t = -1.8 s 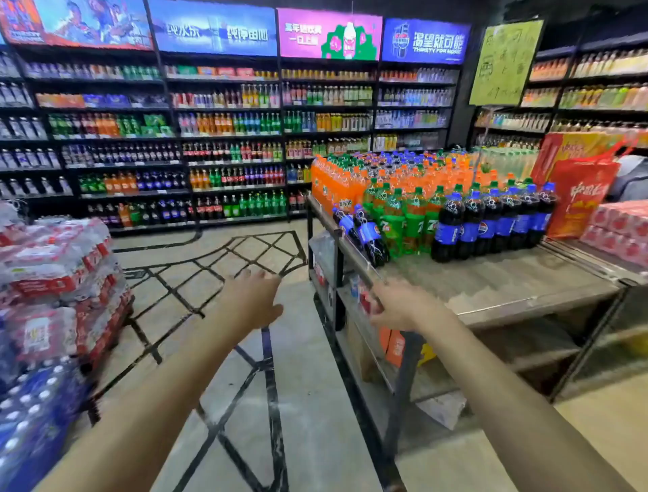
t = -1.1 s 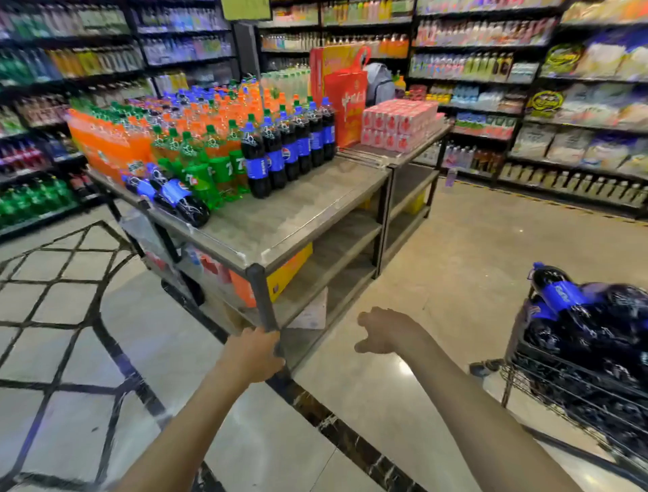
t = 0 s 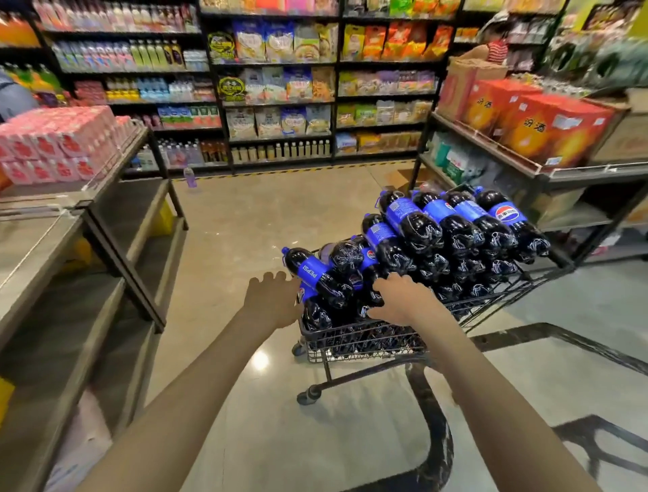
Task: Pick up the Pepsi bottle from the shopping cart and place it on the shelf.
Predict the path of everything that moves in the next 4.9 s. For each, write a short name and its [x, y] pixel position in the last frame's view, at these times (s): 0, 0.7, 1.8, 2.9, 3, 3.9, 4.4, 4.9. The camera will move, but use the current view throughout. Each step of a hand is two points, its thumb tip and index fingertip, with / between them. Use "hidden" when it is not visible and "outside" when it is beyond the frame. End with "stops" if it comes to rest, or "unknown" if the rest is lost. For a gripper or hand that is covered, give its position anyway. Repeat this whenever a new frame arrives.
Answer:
large Pepsi bottle with blue label: [410, 220] [410, 220] [404, 215] [402, 210] [399, 208] [339, 183] [220, 226] [39, 281]
left hand: [303, 302]/[294, 284] [363, 231]/[358, 221] [402, 194]/[381, 204] [401, 190]/[379, 189] [399, 188]/[376, 186] [343, 168]/[299, 151] [227, 204]/[157, 185] [37, 255]/outside
right hand: [369, 309]/[378, 287] [413, 244]/[426, 230] [400, 221]/[422, 207] [391, 220]/[415, 210] [390, 219]/[413, 205] [348, 211]/[346, 179] [252, 265]/[229, 246] [89, 319]/[61, 292]

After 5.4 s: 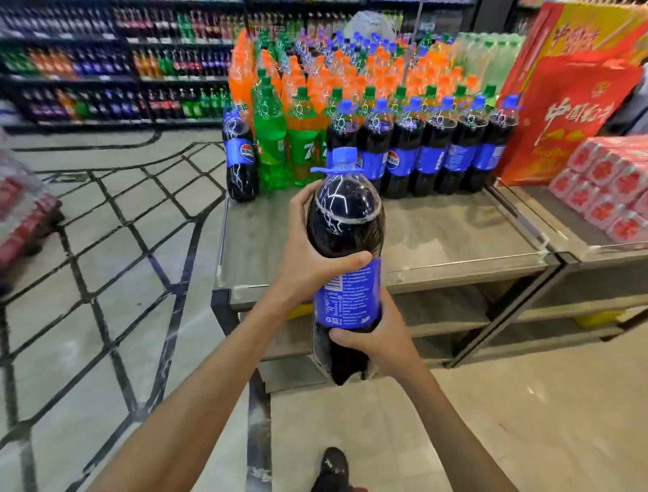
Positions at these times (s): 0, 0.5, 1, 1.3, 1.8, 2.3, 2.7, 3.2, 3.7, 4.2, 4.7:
large Pepsi bottle with blue label: [346, 274] [324, 193] [298, 167] [295, 167] [305, 165] [306, 167] [310, 165] [311, 156] [311, 154] [312, 154] [308, 158]
left hand: [367, 255]/[324, 191] [335, 179]/[302, 132] [308, 153]/[281, 126] [303, 159]/[280, 133] [309, 170]/[296, 133] [305, 178]/[291, 141] [310, 181]/[298, 156] [312, 169]/[298, 150] [311, 167]/[297, 149] [311, 170]/[298, 155] [308, 180]/[306, 167]
right hand: [329, 337]/[352, 287] [315, 236]/[330, 212] [286, 202]/[307, 184] [285, 202]/[306, 183] [290, 195]/[315, 182] [292, 203]/[317, 185] [298, 201]/[324, 186] [298, 190]/[323, 180] [299, 187]/[321, 183] [304, 189]/[322, 181] [337, 200]/[349, 192]

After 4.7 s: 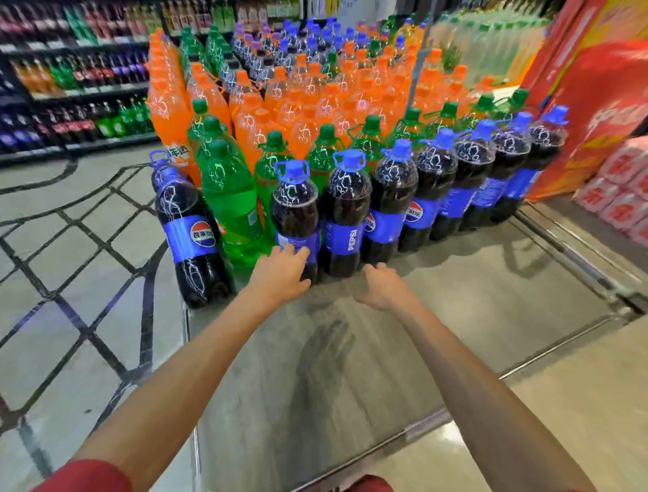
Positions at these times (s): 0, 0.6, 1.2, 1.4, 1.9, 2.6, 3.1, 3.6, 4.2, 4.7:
left hand: [310, 281]/[301, 257] [536, 392]/[536, 351] outside unknown
right hand: [354, 296]/[366, 275] [617, 445]/[637, 412] unknown

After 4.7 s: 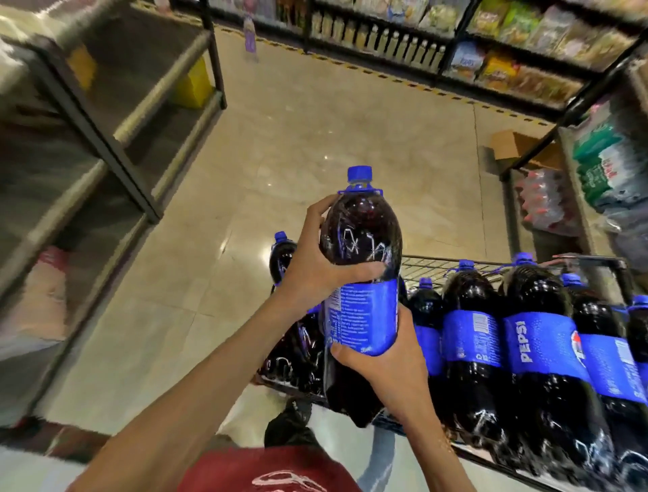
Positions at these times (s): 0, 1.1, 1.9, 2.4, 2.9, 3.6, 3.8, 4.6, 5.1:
large Pepsi bottle with blue label: [361, 299] outside outside outside outside outside outside outside outside
left hand: [380, 273]/[344, 205] outside unknown
right hand: [335, 354]/[374, 305] outside outside outside outside outside outside outside outside

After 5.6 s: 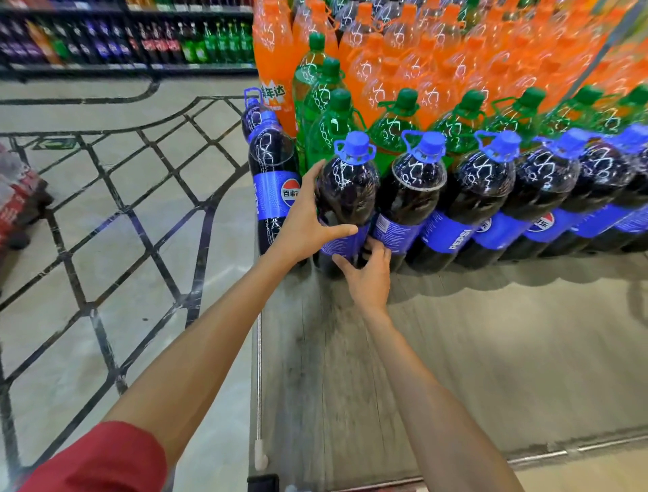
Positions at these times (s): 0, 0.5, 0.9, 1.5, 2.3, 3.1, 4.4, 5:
large Pepsi bottle with blue label: [345, 208] [343, 225] stops
left hand: [356, 231]/[324, 165] [331, 281]/[327, 250] [389, 305]/[386, 268] outside unknown
right hand: [334, 257]/[362, 241] [373, 297]/[396, 271] [482, 352]/[508, 318] outside unknown

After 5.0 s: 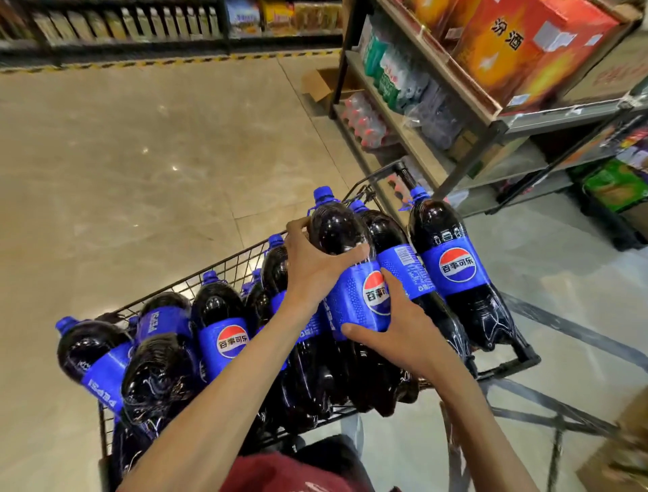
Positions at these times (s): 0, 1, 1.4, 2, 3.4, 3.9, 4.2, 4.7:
large Pepsi bottle with blue label: [356, 294] [332, 335] outside hidden hidden hidden hidden hidden
left hand: [370, 249]/[320, 220] [365, 295]/[258, 225] [34, 489]/outside unknown
right hand: [343, 328]/[382, 265] [339, 410]/[327, 327] outside/[120, 443] outside unknown

